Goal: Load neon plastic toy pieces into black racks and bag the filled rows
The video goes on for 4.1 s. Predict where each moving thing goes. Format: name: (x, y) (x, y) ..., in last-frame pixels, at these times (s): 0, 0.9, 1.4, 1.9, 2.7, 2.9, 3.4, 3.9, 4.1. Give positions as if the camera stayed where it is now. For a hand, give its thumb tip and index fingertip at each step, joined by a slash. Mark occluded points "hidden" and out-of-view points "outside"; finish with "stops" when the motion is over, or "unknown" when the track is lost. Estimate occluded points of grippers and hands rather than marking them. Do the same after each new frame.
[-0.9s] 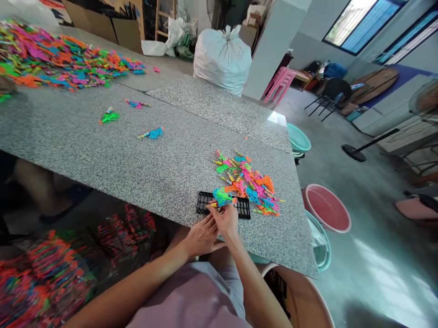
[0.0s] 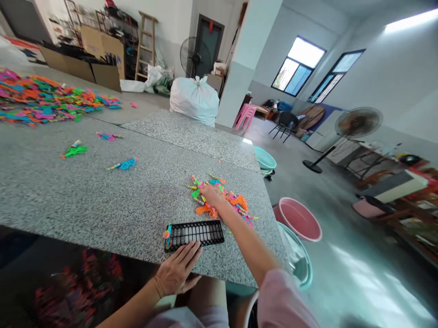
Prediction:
orange and pink toy gun: hidden (214, 214) (217, 222) (178, 222) (172, 222) stops
green and orange toy gun: hidden hidden hidden (195, 204) (191, 198) (206, 212) (212, 229) (205, 221) (204, 222)
left hand: (201, 275)/(203, 250) (200, 274)/(204, 250) (200, 276)/(204, 250) (199, 277)/(200, 257) (201, 276)/(204, 250) (201, 276)/(204, 250) (188, 283)/(200, 269) (177, 232)/(182, 217) (176, 234)/(186, 221)
right hand: (208, 194)/(202, 194) (228, 217)/(233, 217) (236, 224)/(229, 223) (172, 226)/(169, 224) (194, 187)/(191, 180) (219, 209)/(219, 210) (212, 237)/(214, 238) (192, 232)/(197, 232) (190, 233)/(197, 233)

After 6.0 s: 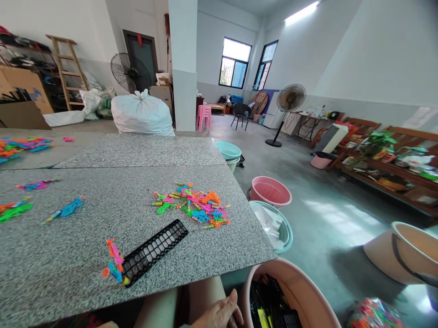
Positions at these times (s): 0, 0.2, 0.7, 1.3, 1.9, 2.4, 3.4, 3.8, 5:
green and orange toy gun: hidden hidden (183, 237) (183, 251) (186, 260) (190, 263) (148, 256) (137, 261) (121, 272)
left hand: (234, 288)/(239, 327) (236, 291)/outside (157, 255)/(178, 249) (181, 257)/(184, 258) (179, 268)/(184, 264) (190, 274)/(188, 264) (123, 274)/(132, 252) (124, 277)/(133, 262) (124, 275)/(129, 260)

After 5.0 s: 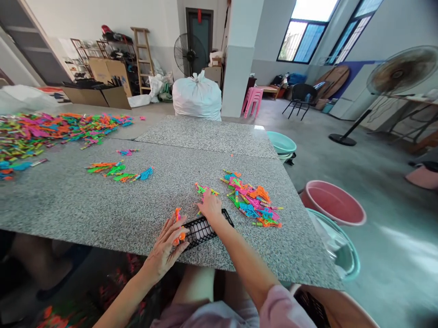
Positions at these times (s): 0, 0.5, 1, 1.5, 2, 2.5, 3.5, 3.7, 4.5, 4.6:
pink toy gun with green stock: (207, 192) (226, 240) (242, 280) (239, 290) (238, 295) (242, 293) (244, 298) (243, 297) (241, 289) (240, 289)
left hand: (184, 241)/(189, 231) (206, 250)/(204, 226) (231, 285)/(234, 292) (219, 300)/(231, 290) (217, 305)/(232, 296) (219, 311)/(232, 306) (222, 320)/(236, 319) (225, 314)/(237, 314) (240, 298)/(230, 287) (239, 296)/(230, 288)
right hand: (201, 204)/(207, 194) (227, 244)/(225, 244) (230, 282)/(240, 289) (226, 291)/(232, 308) (222, 295)/(229, 310) (223, 297)/(231, 315) (226, 302)/(233, 325) (232, 297)/(232, 316) (238, 282)/(240, 288) (236, 286)/(237, 284)

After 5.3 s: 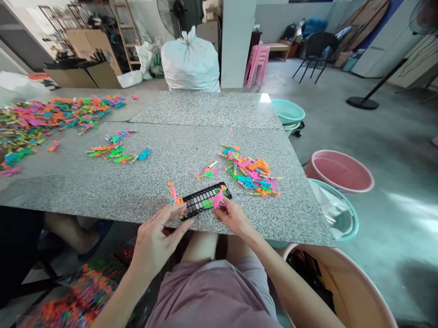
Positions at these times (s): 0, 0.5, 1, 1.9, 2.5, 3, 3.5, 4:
pink toy gun with green stock: (216, 200) (188, 190) (183, 187) (177, 187) (177, 187) (177, 187) hidden hidden
green and pink toy gun: (209, 172) (209, 172) (209, 172) (206, 172) (193, 196) (189, 199) (181, 198) (180, 197)
left hand: (196, 223)/(191, 205) (181, 207)/(181, 201) (179, 210)/(180, 204) (175, 212)/(181, 196) (181, 207)/(186, 201) (183, 206)/(189, 201) (184, 206)/(187, 189) (184, 201)/(186, 191)
right hand: (213, 212)/(213, 210) (189, 201)/(186, 194) (185, 197)/(181, 188) (205, 172)/(199, 170) (189, 214)/(189, 208) (189, 209)/(188, 207) (188, 211)/(187, 207) (229, 200)/(222, 193)

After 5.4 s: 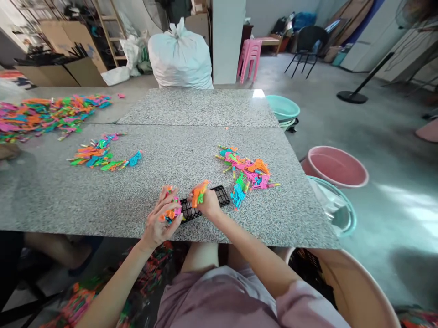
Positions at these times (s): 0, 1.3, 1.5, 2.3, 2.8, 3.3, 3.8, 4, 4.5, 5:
orange toy gun with green trim: (199, 193) (172, 204) (172, 204) hidden hidden hidden hidden hidden hidden hidden
blue toy gun with green trim: (238, 194) (242, 195) (234, 193) (180, 203) (179, 200) stops
green toy gun: hidden hidden hidden (242, 187) (237, 182) (207, 193) (224, 178) stops
pink and blue toy gun: hidden hidden hidden hidden hidden hidden (259, 180) (259, 181) (234, 180) (188, 190)
left hand: (179, 214)/(181, 208) (176, 210)/(178, 204) (178, 208)/(179, 202) (182, 210)/(182, 195) (181, 205)/(180, 194) stops
right hand: (191, 200)/(189, 198) (240, 192)/(231, 189) (243, 192)/(237, 195) (183, 216)/(184, 210) (232, 193)/(238, 188) (207, 209)/(206, 206) (234, 189)/(230, 185) (270, 188)/(261, 180) (226, 193)/(229, 193) (186, 197)/(182, 190)

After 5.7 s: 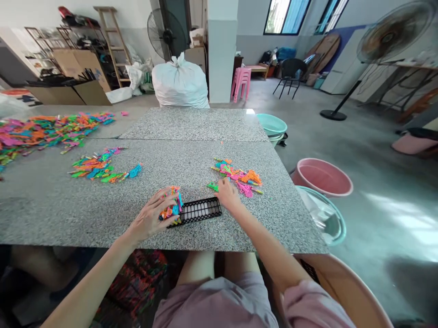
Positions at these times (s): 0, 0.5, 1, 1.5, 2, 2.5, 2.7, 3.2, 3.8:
green toy gun: (214, 187) (188, 207) (180, 208) stops
pink toy gun: (246, 190) (246, 190) (246, 190) (242, 200) (220, 196) (187, 194) stops
right hand: (213, 197)/(212, 188) (184, 221)/(185, 219) (184, 222)/(182, 220) (251, 199)/(250, 194) (227, 204)/(225, 204) (185, 205)/(184, 201) stops

